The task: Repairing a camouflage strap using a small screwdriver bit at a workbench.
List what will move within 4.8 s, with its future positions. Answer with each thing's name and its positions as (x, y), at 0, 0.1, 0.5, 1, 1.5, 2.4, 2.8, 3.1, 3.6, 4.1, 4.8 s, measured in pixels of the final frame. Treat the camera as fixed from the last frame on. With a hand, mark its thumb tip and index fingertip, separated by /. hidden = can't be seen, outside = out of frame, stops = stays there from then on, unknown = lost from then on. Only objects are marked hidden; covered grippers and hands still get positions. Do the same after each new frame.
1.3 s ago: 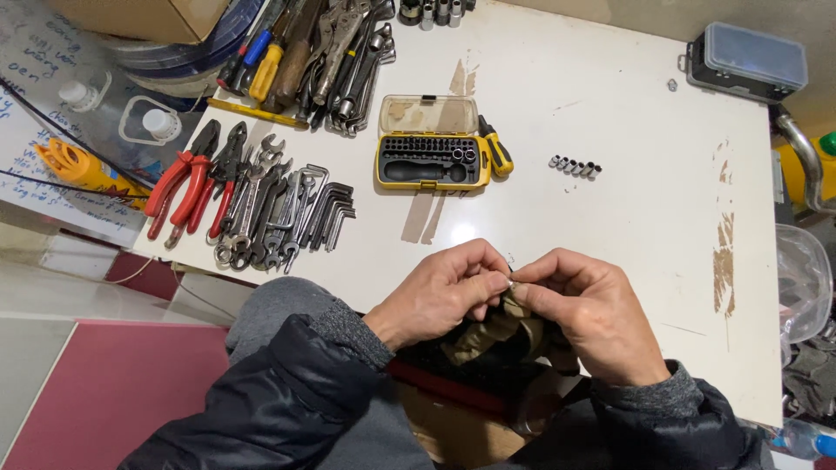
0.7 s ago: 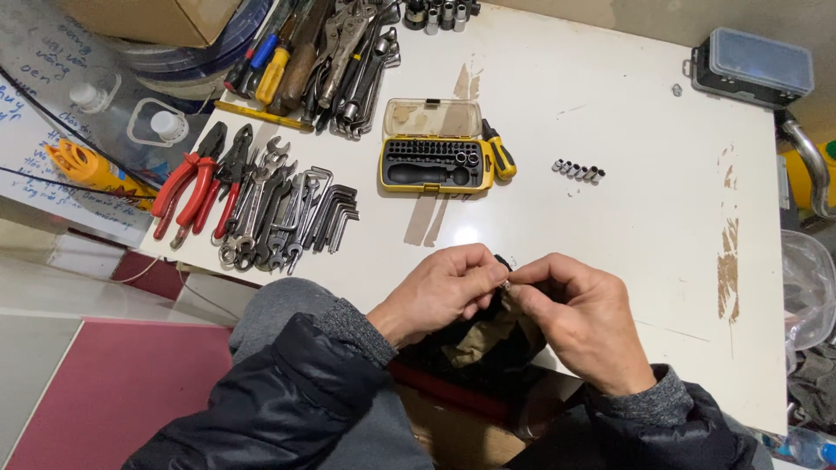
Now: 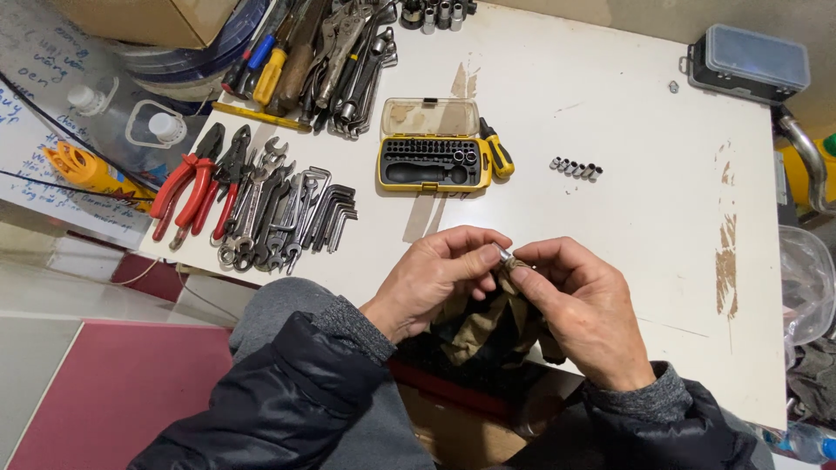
camouflage cloth: (494, 322) (493, 320) (514, 293) (492, 313) (494, 319) (502, 327) (497, 330) (490, 327) (491, 337) (494, 331) (499, 327)
small metal socket: (506, 256) (501, 253) (488, 249) (497, 256) (506, 264) (509, 272) (507, 272) (506, 273) (503, 274) (509, 268) (513, 268)
left hand: (497, 254)/(508, 244) (494, 247)/(505, 242) (489, 254)/(503, 225) (497, 260)/(503, 241) (501, 264)/(507, 243) (504, 265)/(512, 259) (508, 273)/(519, 270) (497, 255)/(506, 259) (502, 261)/(508, 275) (506, 268)/(503, 266) (509, 270)/(518, 261)
right hand: (515, 270)/(512, 263) (517, 270)/(513, 265) (561, 243)/(564, 238) (515, 257)/(515, 250) (513, 267)/(511, 257) (508, 280)/(512, 265) (518, 276)/(520, 278) (496, 287)/(505, 264) (521, 282)/(514, 275) (519, 275)/(523, 266) (522, 274)/(527, 249)

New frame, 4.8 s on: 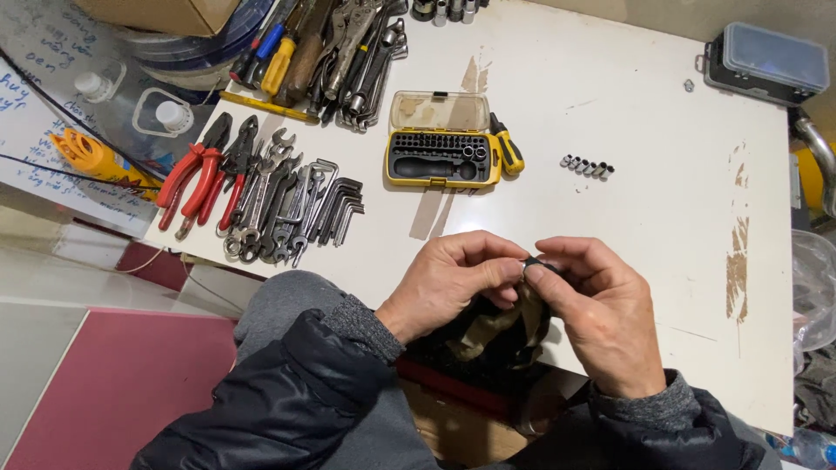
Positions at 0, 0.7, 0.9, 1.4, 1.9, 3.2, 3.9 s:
camouflage cloth: (507, 326) (501, 334) (500, 334) (514, 331) (490, 341) (506, 328) (495, 336)
small metal socket: (522, 266) (516, 272) (514, 274) (518, 276) (506, 277) (514, 266) (507, 275)
left hand: (518, 268)/(527, 260) (517, 270)/(520, 275) (515, 258)/(502, 292) (518, 283)/(525, 276) (511, 254)/(502, 291) (517, 274)/(518, 267) (511, 249)/(500, 291)
right hand: (532, 273)/(537, 248) (534, 275)/(525, 275) (532, 283)/(529, 277) (532, 280)/(541, 261) (519, 275)/(510, 275) (533, 281)/(527, 265) (533, 285)/(523, 276)

